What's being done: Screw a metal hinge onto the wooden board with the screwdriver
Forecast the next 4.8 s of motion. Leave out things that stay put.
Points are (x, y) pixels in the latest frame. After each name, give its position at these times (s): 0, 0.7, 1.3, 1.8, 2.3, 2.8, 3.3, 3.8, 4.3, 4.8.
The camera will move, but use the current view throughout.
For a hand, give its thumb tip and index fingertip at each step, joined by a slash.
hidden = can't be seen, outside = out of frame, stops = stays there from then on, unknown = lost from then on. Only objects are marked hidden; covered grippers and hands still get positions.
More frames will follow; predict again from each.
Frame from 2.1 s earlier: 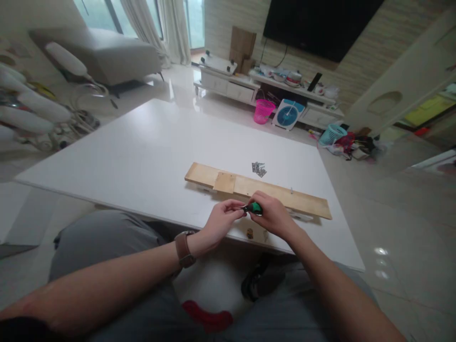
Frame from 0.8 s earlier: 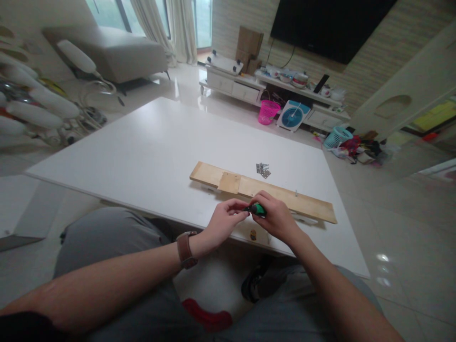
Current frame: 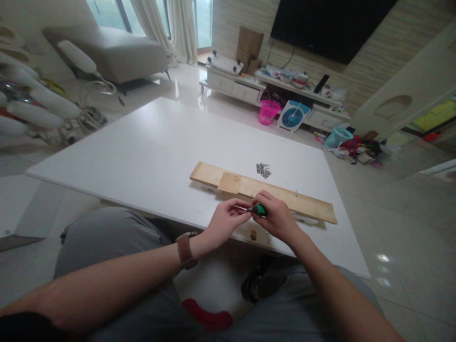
green-handled screwdriver: (258, 210) (258, 211) (258, 212) (303, 185) (319, 182) (318, 182) (323, 181) (311, 175) (275, 173) (277, 165)
silver metal hinge: (243, 209) (243, 210) (244, 208) (251, 214) (251, 214) (251, 214) (251, 215) (251, 215) (263, 218) (271, 216)
left hand: (254, 214)/(251, 209) (252, 216)/(251, 210) (249, 211)/(245, 205) (252, 213)/(247, 214) (252, 213)/(247, 216) (252, 213)/(247, 216) (253, 213)/(247, 215) (253, 213)/(247, 215) (266, 215)/(260, 219) (271, 213)/(269, 218)
right hand: (256, 213)/(253, 210) (256, 213)/(255, 212) (254, 214)/(251, 214) (292, 178)/(292, 175) (326, 166)/(328, 163) (320, 167)/(324, 164) (330, 166)/(333, 164) (302, 178)/(304, 176) (271, 177)/(274, 175) (277, 172)/(276, 171)

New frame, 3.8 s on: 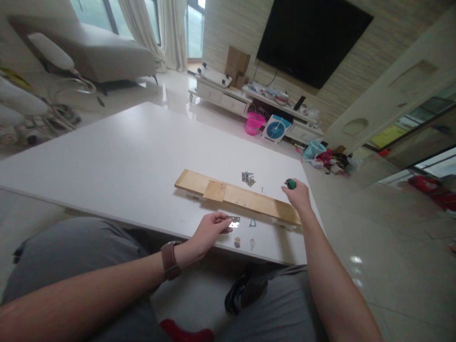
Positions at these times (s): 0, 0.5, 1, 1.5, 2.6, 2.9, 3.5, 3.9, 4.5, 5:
green-handled screwdriver: (290, 184) (259, 182) (261, 174) (257, 214) (287, 212) (285, 213) (284, 214) (282, 213) (281, 209) (277, 203)
silver metal hinge: (234, 222) (247, 226) (253, 223) (245, 227) (249, 255) (249, 251) (249, 254) (248, 251) (248, 246) (243, 239)
small metal screw: (262, 189) hidden hidden hidden (247, 245) (244, 242) (245, 244) (243, 243) (242, 240) (239, 233)
left hand: (236, 220)/(231, 222) (249, 222)/(243, 226) (254, 221)/(252, 225) (246, 223)/(245, 225) (251, 252)/(247, 255) (251, 247)/(246, 251) (251, 251)/(247, 255) (250, 247)/(246, 251) (249, 245)/(245, 247) (248, 237)/(243, 241)
right hand: (283, 187)/(284, 185) (255, 185)/(258, 183) (261, 181)/(260, 180) (238, 216)/(244, 217) (308, 182)/(304, 194) (308, 183)/(303, 194) (305, 182)/(300, 195) (302, 182)/(297, 195) (304, 194)/(298, 192) (299, 183)/(289, 184)

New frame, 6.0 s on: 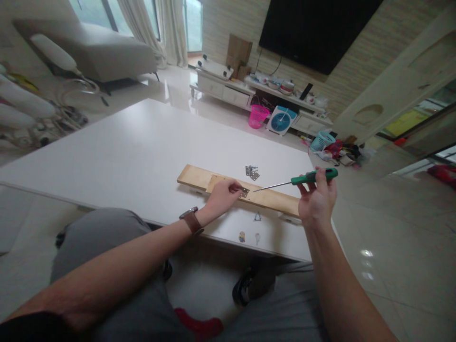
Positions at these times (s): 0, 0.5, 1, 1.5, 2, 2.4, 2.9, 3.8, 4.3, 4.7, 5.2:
green-handled screwdriver: (297, 181) (302, 182) (298, 182) (283, 182) (279, 181) (278, 181) (269, 183) (267, 179) stops
left hand: (240, 192)/(242, 192) (243, 195)/(245, 192) (241, 201)/(244, 207) (243, 205)/(241, 206) (243, 207)/(244, 207) (242, 206)/(242, 207) stops
right hand: (323, 167)/(318, 171) (327, 168)/(322, 174) (320, 168)/(316, 173) (291, 170)/(293, 167) (285, 169)/(287, 167) (282, 170)/(285, 167) (269, 173)/(279, 159) (276, 173)/(278, 156) (272, 173)/(278, 158) (276, 173)/(277, 156) (280, 172)/(281, 155)

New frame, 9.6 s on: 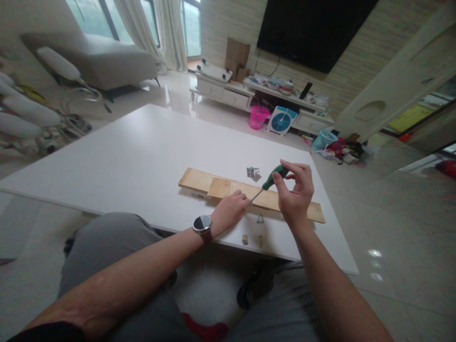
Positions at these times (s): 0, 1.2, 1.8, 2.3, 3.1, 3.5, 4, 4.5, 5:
right hand: (276, 173)/(279, 159) (285, 172)/(284, 153) (279, 171)/(282, 153) (282, 173)/(284, 151) (273, 174)/(278, 161) (271, 176)/(276, 163) (277, 175)/(276, 157) (275, 176)/(275, 160) (280, 177)/(276, 161)

